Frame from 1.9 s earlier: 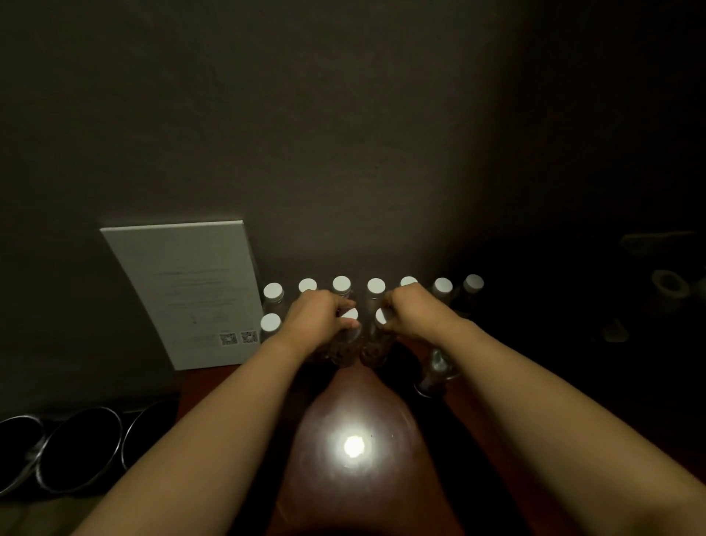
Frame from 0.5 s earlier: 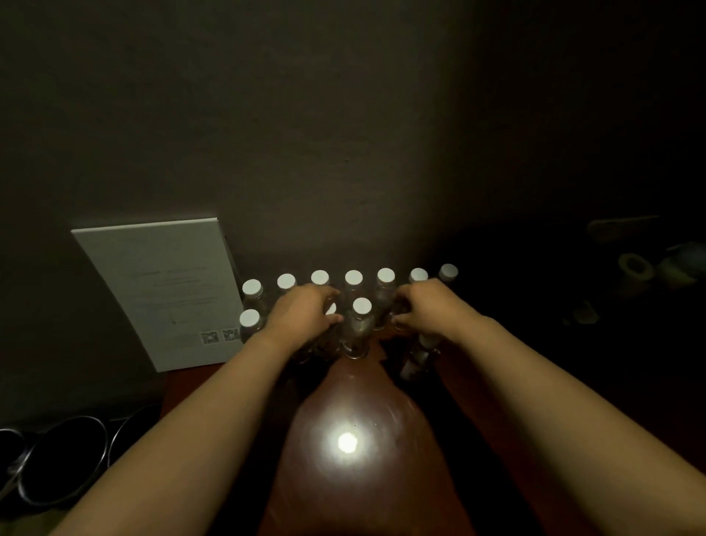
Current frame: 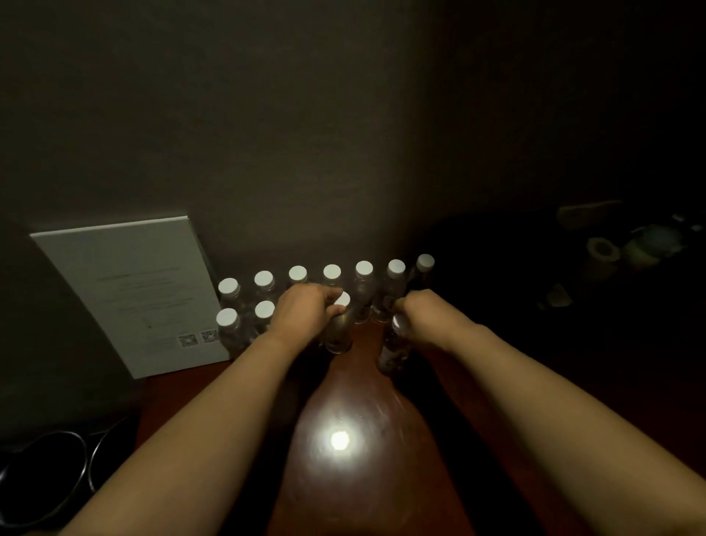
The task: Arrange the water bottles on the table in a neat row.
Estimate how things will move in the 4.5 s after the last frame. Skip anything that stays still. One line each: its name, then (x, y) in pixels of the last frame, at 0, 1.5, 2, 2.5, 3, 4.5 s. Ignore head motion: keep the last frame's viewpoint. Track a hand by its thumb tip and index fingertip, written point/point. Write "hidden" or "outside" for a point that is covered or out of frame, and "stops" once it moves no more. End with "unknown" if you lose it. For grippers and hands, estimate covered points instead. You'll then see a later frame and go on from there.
clear water bottle with white cap: (395, 345) (369, 320) (368, 322) (363, 327) stops
left hand: (344, 302)/(342, 290) (341, 305)/(342, 283) (327, 308)/(332, 279) (233, 340)/(228, 308) (226, 334)/(225, 313) (264, 319)/(261, 308)
right hand: (399, 319)/(397, 320) (377, 300)/(371, 304) (373, 311)/(358, 287) (344, 304)/(344, 300) (340, 305)/(335, 292) (308, 305)/(303, 306)

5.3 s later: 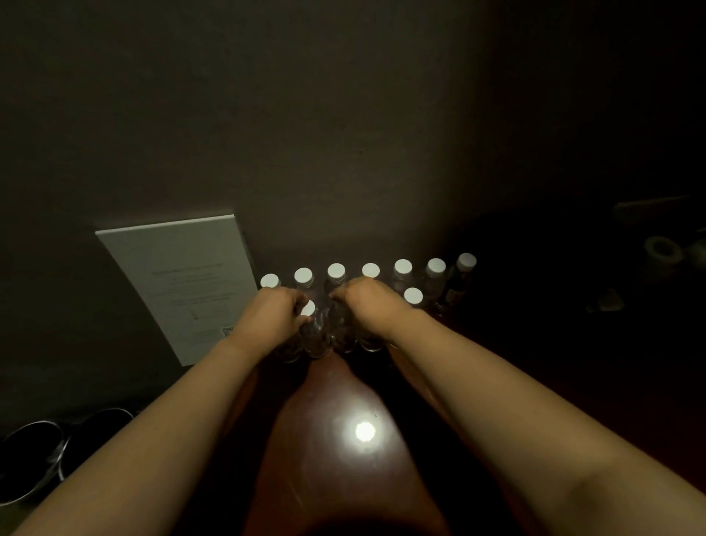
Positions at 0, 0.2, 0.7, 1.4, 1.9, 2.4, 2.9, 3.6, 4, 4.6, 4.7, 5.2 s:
clear water bottle with white cap: (372, 334) (372, 334) (374, 323) (379, 322) (380, 322) stops
clear water bottle with white cap: (342, 325) (345, 326) (346, 325) hidden hidden (343, 309) (343, 309) (343, 309) (343, 309) (343, 309) (343, 309) hidden
left hand: (309, 316)/(298, 308) (324, 316)/(321, 287) (347, 310)/(343, 294) (382, 305)/(380, 289) (380, 304)/(375, 296) (419, 308)/(420, 279) (412, 307)/(409, 288) (409, 305)/(405, 295) (409, 306)/(406, 295) (408, 309)/(405, 298) (407, 308)/(406, 298) (389, 307)/(385, 280)
right hand: (345, 308)/(334, 299) (376, 286)/(372, 262) (378, 305)/(374, 297) (415, 310)/(405, 291) (419, 306)/(407, 291) (453, 273)/(449, 260) (433, 281)/(431, 255) (433, 279)/(430, 255) (463, 267)/(456, 263) (463, 273)/(458, 260) (462, 272)/(455, 258) (434, 267)/(431, 255)

